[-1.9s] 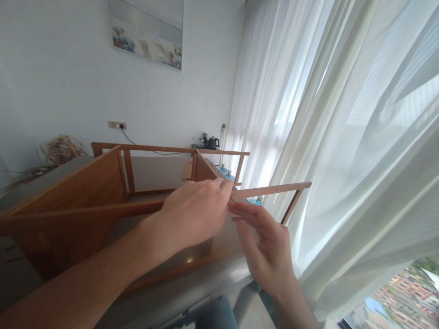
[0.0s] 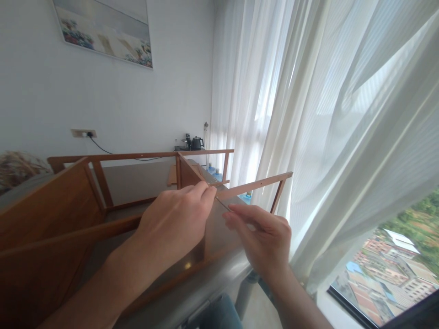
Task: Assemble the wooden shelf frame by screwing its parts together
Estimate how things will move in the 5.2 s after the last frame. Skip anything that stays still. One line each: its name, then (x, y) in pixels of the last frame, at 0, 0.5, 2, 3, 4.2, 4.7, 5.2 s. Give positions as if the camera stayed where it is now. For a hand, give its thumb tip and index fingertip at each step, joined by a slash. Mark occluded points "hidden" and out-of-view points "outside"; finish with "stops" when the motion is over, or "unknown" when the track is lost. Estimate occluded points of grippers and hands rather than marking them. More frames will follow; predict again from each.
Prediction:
small metal hex key: (223, 205) (221, 204) (222, 205) (222, 204) (224, 205) (221, 204) (235, 205)
left hand: (201, 201)/(210, 196) (202, 201)/(211, 196) (204, 201)/(210, 195) (198, 251)/(189, 277) (214, 241)/(204, 249) (210, 236)/(202, 232) (209, 233)/(200, 220)
right hand: (228, 215)/(228, 211) (228, 232)/(222, 215) (230, 212)/(236, 231) (225, 219)/(226, 217) (227, 218)/(234, 233) (229, 214)/(224, 211) (243, 212)/(239, 206)

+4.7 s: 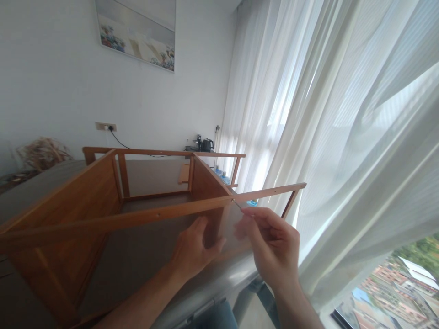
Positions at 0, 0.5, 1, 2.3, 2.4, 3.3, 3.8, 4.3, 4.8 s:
wooden shelf frame: (160, 206) (160, 206) (160, 206) (177, 199) (177, 199) (171, 202) (165, 204) (194, 205) (166, 206)
small metal hex key: (239, 207) (251, 210) (237, 219) (243, 206) (242, 206) (239, 206) (258, 209) (243, 283) (254, 292)
left hand: (219, 237)/(211, 232) (220, 235)/(211, 221) (229, 216)/(224, 221) (228, 203)/(232, 190) (227, 202)/(232, 189) (229, 202)/(234, 190) (226, 202)/(229, 187) (226, 234)/(231, 237) (192, 272)/(189, 276)
right hand: (246, 217)/(241, 214) (260, 217)/(255, 211) (243, 224)/(237, 224) (253, 217)/(249, 214) (251, 217)/(248, 215) (246, 219)/(240, 223) (265, 227)/(262, 217) (255, 292)/(245, 282) (255, 299)/(246, 300)

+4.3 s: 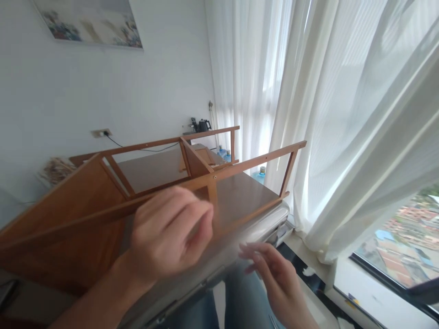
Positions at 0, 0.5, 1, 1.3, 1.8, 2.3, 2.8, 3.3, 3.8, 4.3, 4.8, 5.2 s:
wooden shelf frame: (161, 189) (162, 194) (157, 182) (151, 170) (134, 156) (133, 162) stops
small metal hex key: (244, 249) (255, 254) (253, 253) (228, 215) (204, 182) (204, 184) (205, 189) (207, 190) (208, 191) stops
left hand: (205, 210)/(210, 213) (200, 245)/(199, 248) (193, 231)/(184, 233) (193, 209)/(173, 214) (189, 190)/(175, 197) (190, 191)/(177, 197) (191, 196)/(179, 203) (191, 199)/(179, 205) stops
right hand: (255, 254)/(246, 247) (255, 260)/(249, 261) (257, 257)/(248, 256) (231, 217)/(224, 218) (213, 186)/(202, 186) (211, 186)/(201, 187) (217, 187)/(205, 191) (210, 192)/(205, 190) (212, 192)/(208, 190) (212, 192)/(213, 190) (212, 192)/(215, 192) (216, 195)/(211, 196)

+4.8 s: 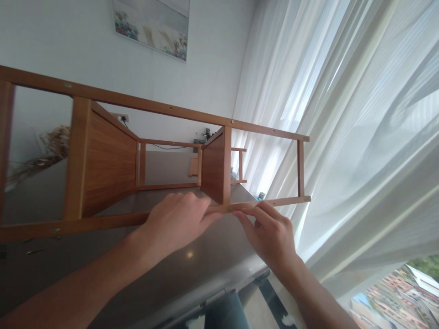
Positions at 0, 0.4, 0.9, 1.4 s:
wooden shelf frame: (175, 164) (175, 165) (176, 171) (181, 196)
small metal hex key: (235, 212) (235, 212) (234, 219) (237, 263)
left hand: (217, 212)/(200, 215) (217, 215)/(200, 217) (217, 226)/(201, 231) (210, 251)/(198, 265)
right hand: (239, 211)/(240, 212) (243, 215)/(235, 214) (250, 228)/(238, 223) (250, 273)/(240, 268)

